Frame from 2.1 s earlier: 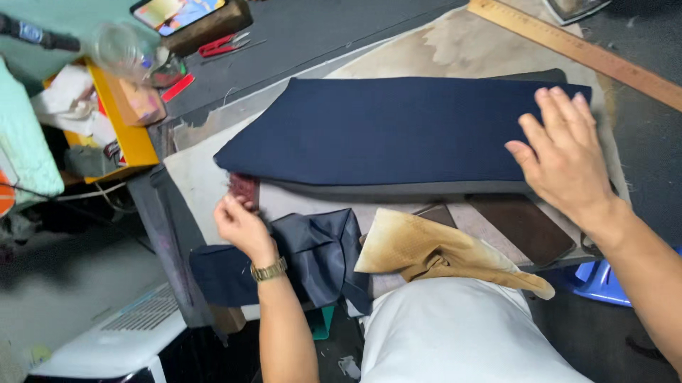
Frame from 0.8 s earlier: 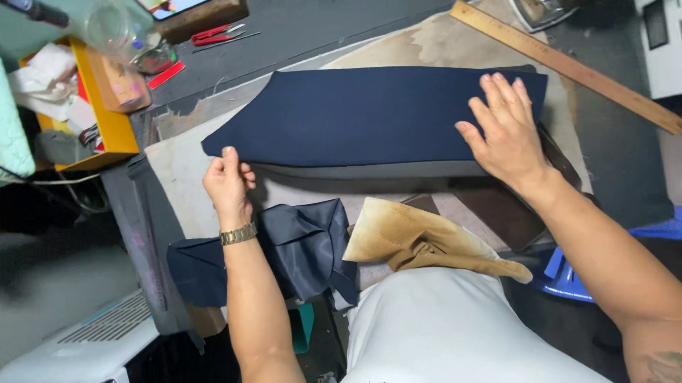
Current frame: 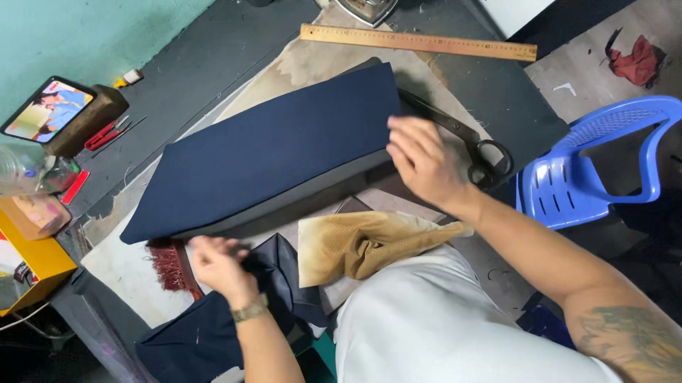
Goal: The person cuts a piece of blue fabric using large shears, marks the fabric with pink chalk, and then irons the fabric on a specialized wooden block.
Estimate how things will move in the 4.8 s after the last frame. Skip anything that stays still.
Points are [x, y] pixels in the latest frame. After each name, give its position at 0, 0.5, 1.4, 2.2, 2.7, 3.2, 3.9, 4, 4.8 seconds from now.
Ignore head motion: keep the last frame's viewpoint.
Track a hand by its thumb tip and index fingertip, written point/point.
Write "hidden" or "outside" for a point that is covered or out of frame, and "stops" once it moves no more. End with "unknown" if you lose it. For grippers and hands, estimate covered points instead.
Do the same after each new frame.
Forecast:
scorched tan press cloth: [368, 245] [368, 245] [334, 252] [283, 240] [288, 146] [298, 149] [288, 147] stops
steam iron with black handle: [368, 11] [368, 11] [368, 11] [368, 11] [368, 11] outside [292, 151] [279, 174] [232, 186]
left hand: [224, 232]/[229, 231] [145, 243]/[167, 243] [292, 289]/[287, 274] [120, 238]/[135, 249] [173, 158]/[165, 158] [189, 200]/[186, 196] [119, 246]/[136, 244] [115, 235]/[141, 244] [125, 235]/[148, 245]
right hand: [384, 153]/[382, 145] [358, 171]/[359, 156] [321, 240]/[323, 237] [376, 185]/[360, 190] [360, 12]/outside outside [281, 145]/[289, 124] [253, 173]/[283, 147] [219, 194]/[249, 165]

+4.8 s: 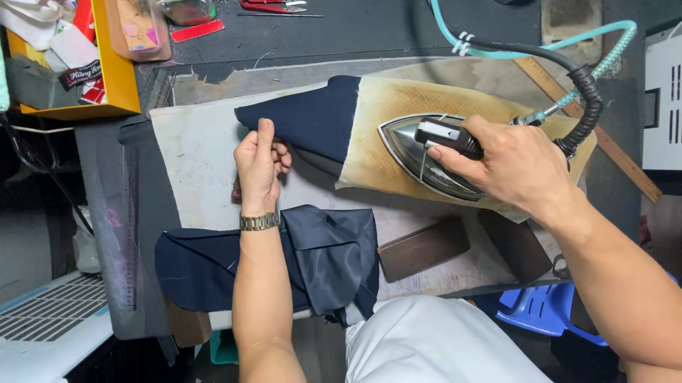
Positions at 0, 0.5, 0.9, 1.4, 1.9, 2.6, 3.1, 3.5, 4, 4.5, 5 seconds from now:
steam iron with black handle: [453, 154] [448, 157] [399, 135] [425, 139] [432, 155] [423, 151] [421, 98] [451, 139] [454, 165] [446, 115] [524, 161]
left hand: [264, 120]/[271, 143] [279, 128]/[275, 146] [278, 128]/[277, 142] [271, 124]/[270, 142] [269, 122]/[275, 139] [270, 123]/[274, 140] [270, 125]/[270, 143] [264, 122]/[270, 141] [264, 122]/[270, 141] [264, 119]/[270, 139] [271, 120]/[268, 144]
right hand: [436, 153]/[479, 146] [437, 159]/[477, 149] [361, 144]/[408, 128] [392, 148]/[435, 131] [399, 185]/[436, 166] [387, 167]/[425, 150] [378, 55]/[427, 50] [400, 168]/[419, 145] [410, 204]/[428, 176] [419, 75]/[448, 77] [487, 169]/[515, 157]

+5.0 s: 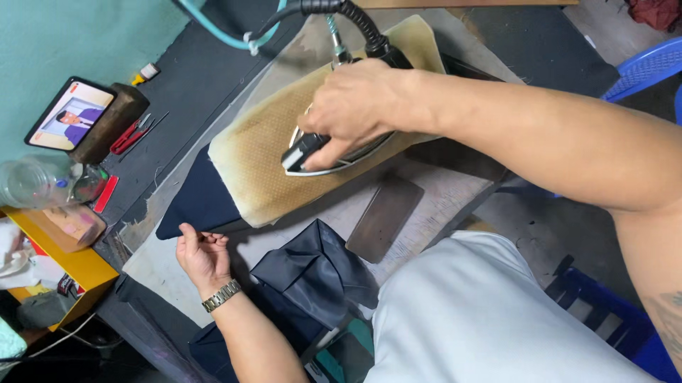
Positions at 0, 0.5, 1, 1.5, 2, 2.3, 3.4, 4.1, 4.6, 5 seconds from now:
steam iron with black handle: [346, 122] [385, 114] [385, 114] [385, 114] [385, 114] [391, 124] [401, 110] [374, 83] [407, 120] [395, 85]
rectangular metal weight: [384, 218] [384, 218] [340, 254] [242, 174] [223, 219] [248, 212] [274, 196] [280, 193] stops
dark brown rectangular metal weight: [465, 157] [465, 157] [465, 157] [465, 157] [465, 157] [465, 157] [465, 157] [477, 159] [465, 178] [428, 204]
left hand: [184, 222]/[198, 239] [186, 228]/[200, 243] [186, 224]/[201, 231] [187, 223]/[202, 230] [168, 248]/[182, 254] [278, 213]/[257, 171] [298, 212]/[286, 181] [483, 169]/[492, 136] [473, 196]/[476, 161] [434, 224]/[420, 193]
right hand: [307, 164]/[337, 125] [346, 205]/[354, 214] [356, 269]/[336, 247] [251, 202]/[233, 171] [289, 190]/[271, 164] [359, 179]/[363, 136] [366, 140]/[387, 103] [314, 92]/[346, 52] [380, 171]/[384, 127] [349, 88]/[372, 65]

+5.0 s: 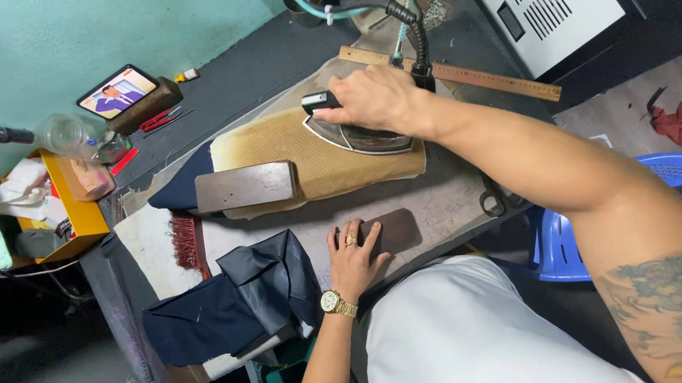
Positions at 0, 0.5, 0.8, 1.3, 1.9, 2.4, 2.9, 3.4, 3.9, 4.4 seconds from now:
steam iron with black handle: [364, 122] [368, 101] [373, 95] [362, 134] [373, 96] [361, 129] [354, 151] [335, 164] [355, 156] [383, 150]
rectangular metal weight: [245, 186] [245, 186] [245, 186] [245, 186] [245, 186] [245, 186] [245, 186] [238, 188] [232, 177] [262, 180]
left hand: [388, 256]/[380, 223] [387, 252]/[378, 225] [387, 250]/[378, 225] [388, 253]/[377, 224] [387, 247]/[376, 222] [389, 246]/[375, 222] [324, 230]/[317, 223] [246, 214]/[231, 169] [236, 203]/[222, 162] [335, 231]/[334, 219]
right hand: [317, 113]/[346, 102] [315, 86]/[352, 65] [320, 75]/[358, 54] [317, 150]/[337, 122] [321, 77]/[360, 54] [319, 146]/[345, 110] [314, 179]/[327, 145] [298, 197]/[310, 162] [314, 183]/[334, 152] [346, 178]/[371, 149]

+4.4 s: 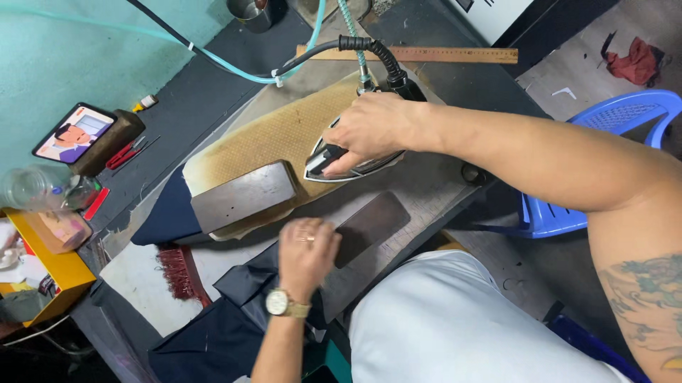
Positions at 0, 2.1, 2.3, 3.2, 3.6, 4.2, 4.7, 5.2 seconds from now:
steam iron with black handle: [360, 144] hidden [358, 17] stops
rectangular metal weight: [243, 197] [243, 197] [243, 197] [313, 171] [296, 120] [323, 125] [328, 144] [328, 144]
dark brown rectangular metal weight: [369, 227] [361, 106] [367, 115] stops
navy sleeve with gray satin lining: [234, 324] [234, 324] [234, 324] [234, 324] [234, 324] [234, 324] [234, 324] [245, 336]
left hand: [328, 232]/[325, 221] [388, 101]/[349, 91] [341, 154]/[306, 121] [314, 194]/[309, 163] [319, 133]/[290, 118] [345, 141]/[317, 127] [319, 290]/[313, 284] [271, 308]/[254, 314]

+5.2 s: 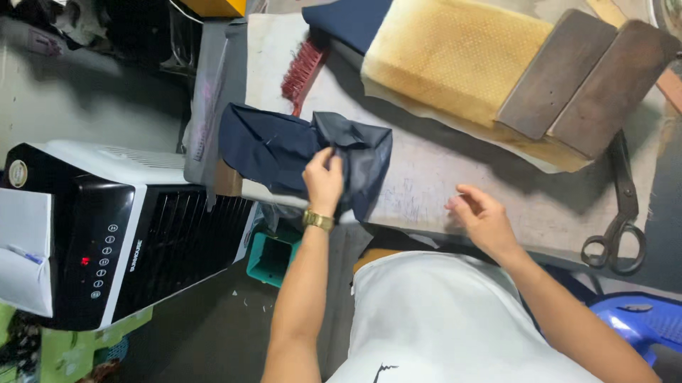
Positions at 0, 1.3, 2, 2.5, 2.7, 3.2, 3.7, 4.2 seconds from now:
navy sleeve with gray satin lining: [304, 157] [329, 150] [359, 148] [356, 154] [367, 156] [372, 177] [536, 340] outside
left hand: [339, 159]/[323, 150] [261, 120]/[264, 124] [274, 133]/[286, 135] [258, 125]/[254, 98] [279, 122]/[260, 108] [327, 201]/[330, 203] outside outside
right hand: [455, 200]/[455, 188] [372, 187]/[393, 170] [449, 194]/[446, 175] [386, 194]/[392, 177] [366, 199]/[372, 183] [337, 224]/[323, 221] [401, 286]/[390, 284] [463, 355]/[454, 352]

